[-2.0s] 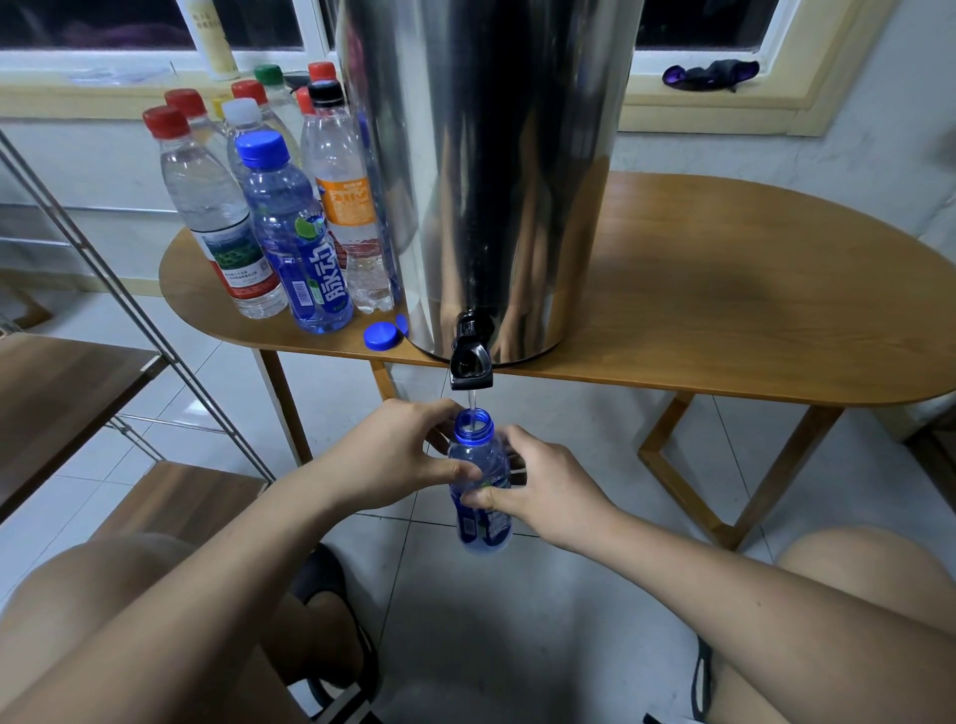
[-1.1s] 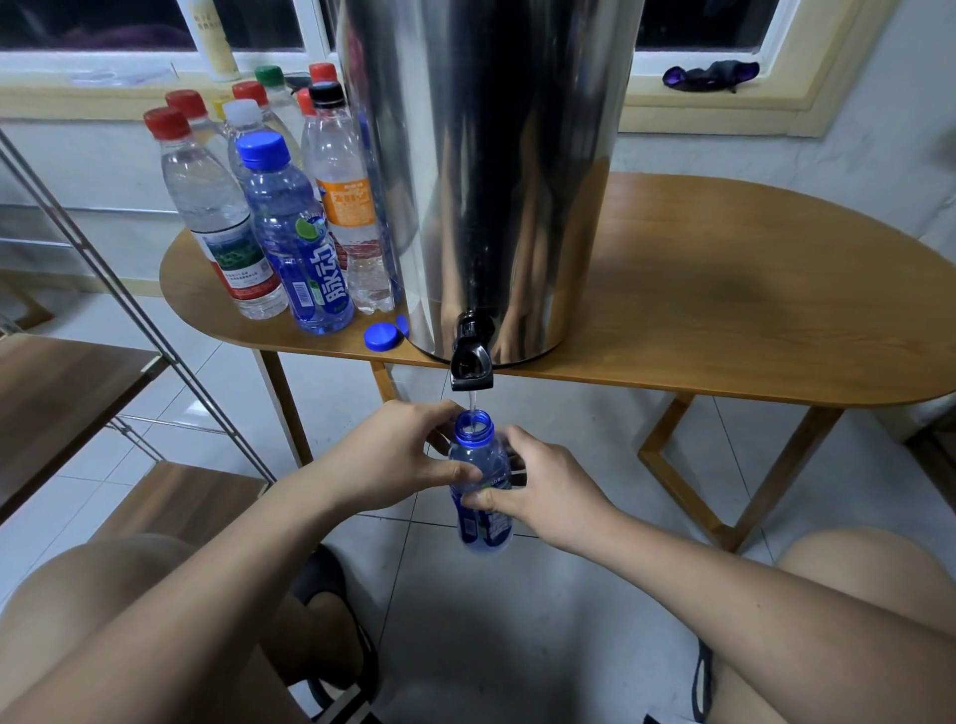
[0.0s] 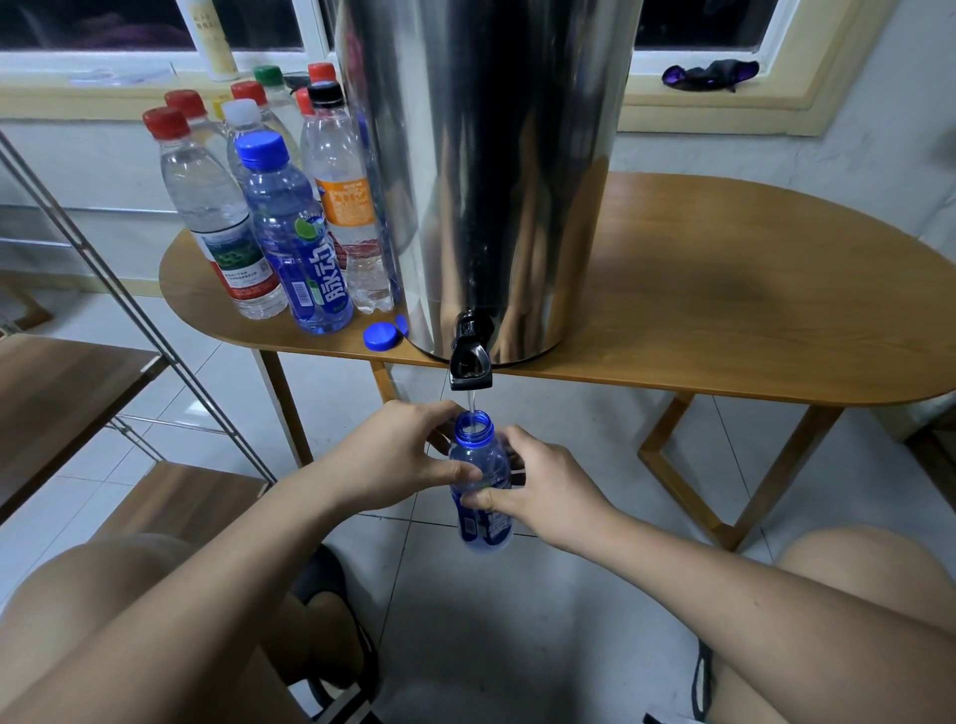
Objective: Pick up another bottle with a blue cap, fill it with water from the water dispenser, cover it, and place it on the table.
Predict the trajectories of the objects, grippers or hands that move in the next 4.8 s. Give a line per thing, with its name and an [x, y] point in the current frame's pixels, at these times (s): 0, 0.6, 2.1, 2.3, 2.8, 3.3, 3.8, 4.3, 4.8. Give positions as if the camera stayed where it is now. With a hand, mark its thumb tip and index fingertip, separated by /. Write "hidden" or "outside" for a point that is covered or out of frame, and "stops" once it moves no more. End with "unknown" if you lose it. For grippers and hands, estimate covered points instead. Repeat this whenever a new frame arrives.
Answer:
left hand: [482, 472]/[471, 430] [479, 469]/[471, 429] [441, 369]/[441, 339] [442, 375]/[453, 322] [471, 394]/[464, 334] stops

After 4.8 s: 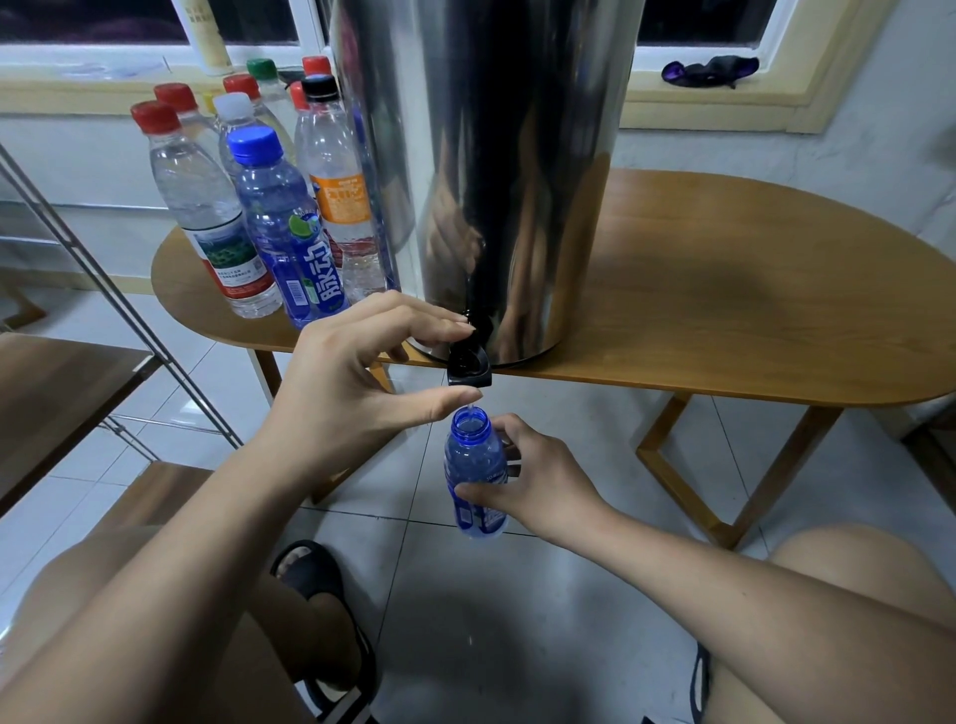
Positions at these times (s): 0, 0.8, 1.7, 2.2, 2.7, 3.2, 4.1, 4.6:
blue-labeled plastic bottle: [475, 475] [475, 472] [477, 476] [477, 477] [469, 488] [467, 493] stops
blue bottle cap: hidden [396, 327] [375, 334] [380, 338] [442, 414] [455, 436] stops
black dispenser tap lever: [469, 367] [466, 311] stops
left hand: [466, 392]/[457, 334] [456, 317]/[448, 322] [384, 335]/[376, 322] [397, 340]/[383, 330] [461, 433]/[447, 403] [480, 459]/[459, 426] [458, 461]/[483, 425] [469, 455]/[478, 419]
right hand: [456, 487]/[477, 425] [459, 485]/[479, 429] [456, 493]/[479, 433] [457, 495]/[478, 433] [453, 505]/[471, 447] [449, 512]/[467, 453] stops

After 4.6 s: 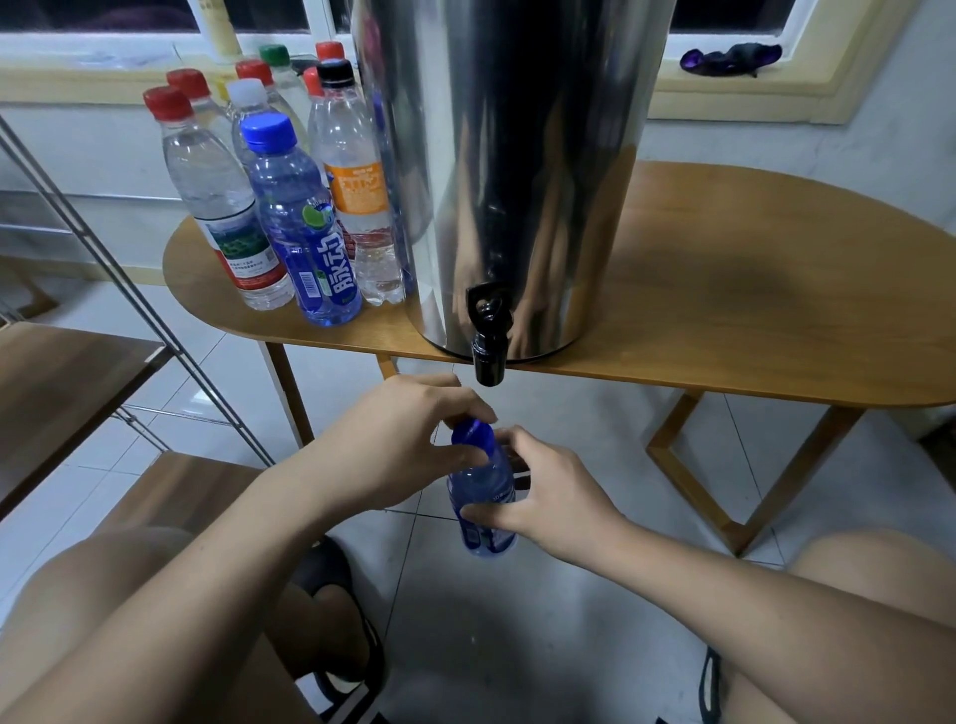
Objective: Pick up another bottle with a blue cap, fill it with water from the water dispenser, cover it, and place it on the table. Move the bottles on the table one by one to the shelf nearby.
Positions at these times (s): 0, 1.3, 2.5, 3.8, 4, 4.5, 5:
blue-labeled plastic bottle: [482, 493] [493, 489] [432, 477] [19, 311] outside outside outside
blue bottle cap: [474, 436] [488, 440] [414, 425] outside outside outside outside
blue-labeled plastic bottle with blue cap: [303, 224] [303, 224] [301, 228] outside outside outside outside
left hand: [484, 451]/[493, 415] [488, 445]/[515, 416] [330, 204]/[273, 117] outside outside outside outside
right hand: [463, 510]/[479, 446] [467, 505]/[488, 432] [411, 505]/[430, 427] outside/[7, 264] outside outside outside

